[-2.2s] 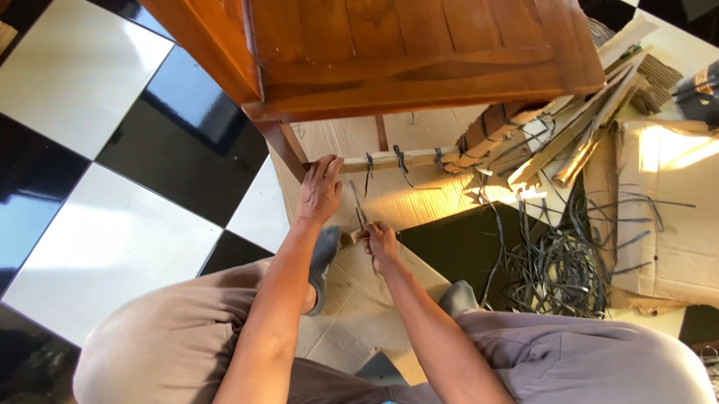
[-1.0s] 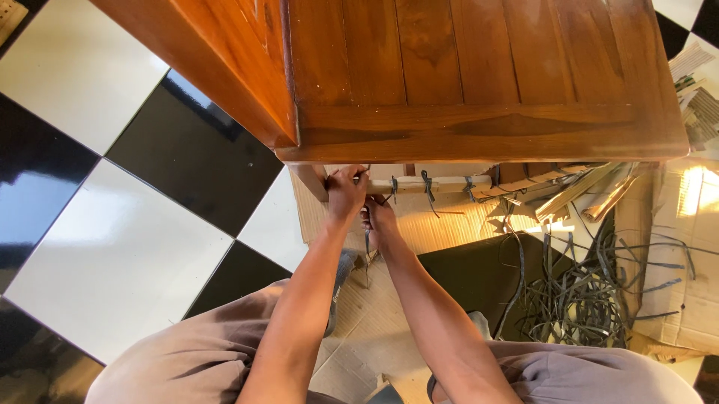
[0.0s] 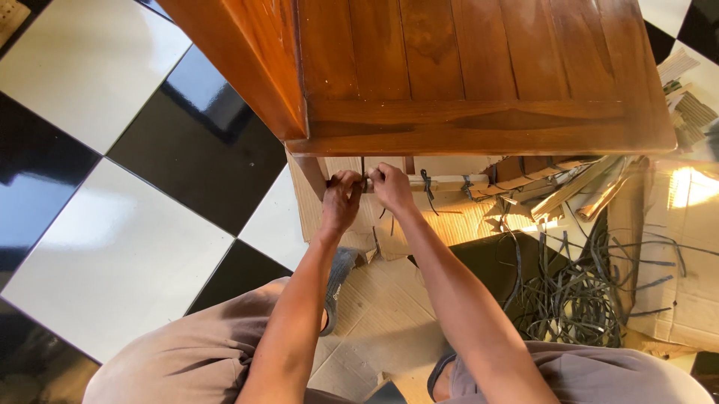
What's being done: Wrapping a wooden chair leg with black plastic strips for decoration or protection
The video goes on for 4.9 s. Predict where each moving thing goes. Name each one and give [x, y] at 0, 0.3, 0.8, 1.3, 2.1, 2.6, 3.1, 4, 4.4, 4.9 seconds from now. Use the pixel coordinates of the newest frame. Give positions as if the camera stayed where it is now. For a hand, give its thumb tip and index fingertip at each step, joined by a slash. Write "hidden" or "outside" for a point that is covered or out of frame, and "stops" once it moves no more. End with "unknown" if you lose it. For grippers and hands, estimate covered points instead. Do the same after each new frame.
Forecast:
black plastic strip: [363, 177] [366, 176] [365, 178] [367, 188] [363, 196] [365, 200] [367, 193] stops
left hand: [360, 183]/[362, 184] [365, 185]/[365, 184] [362, 182]/[361, 184] [364, 198]/[362, 183] [368, 188]/[363, 186] [369, 193]/[372, 190] [368, 193]/[373, 190] [362, 189]/[366, 183] [367, 193]/[365, 189] [356, 172]/[355, 177]
right hand: [371, 171]/[374, 182] [368, 172]/[366, 185] [401, 168]/[401, 157] [375, 200]/[372, 192] [361, 207]/[362, 212] [372, 215]/[364, 203] [371, 205]/[364, 201] [367, 196]/[366, 194] stops

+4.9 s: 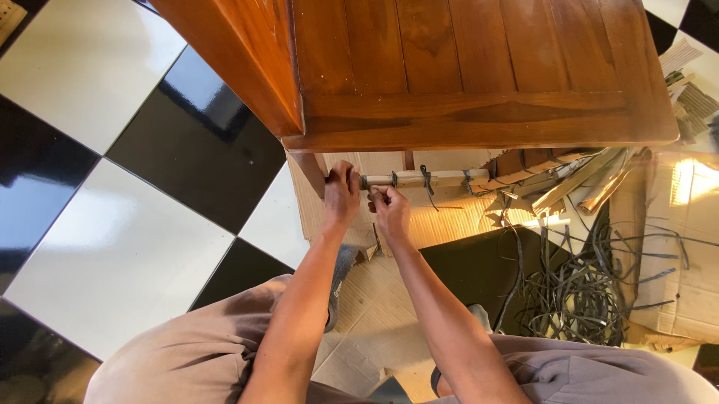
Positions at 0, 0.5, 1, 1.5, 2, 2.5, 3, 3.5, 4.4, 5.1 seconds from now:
left hand: [355, 168]/[354, 174] [352, 165]/[351, 171] [359, 166]/[361, 175] [365, 173]/[366, 178] [360, 183]/[364, 177] [360, 182]/[362, 179] [362, 182]/[363, 178] [361, 179]/[363, 177] [358, 182]/[358, 179] [365, 179]/[363, 176]

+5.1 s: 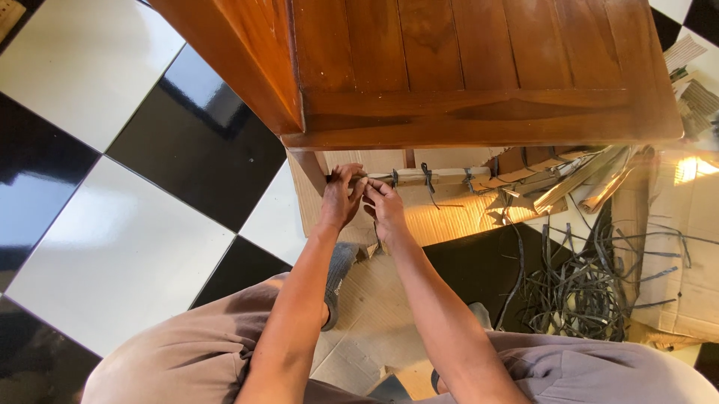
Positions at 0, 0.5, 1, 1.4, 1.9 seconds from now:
black plastic strip: [368, 180] [366, 182] [366, 190] stops
left hand: [365, 179]/[363, 176] [362, 175]/[359, 174] [355, 163]/[354, 180] [357, 167]/[355, 185] [353, 189]/[352, 180]
right hand: [365, 185]/[364, 181] [361, 187]/[364, 183] [365, 203]/[364, 205] [366, 216]/[367, 219] [404, 223]/[399, 222]

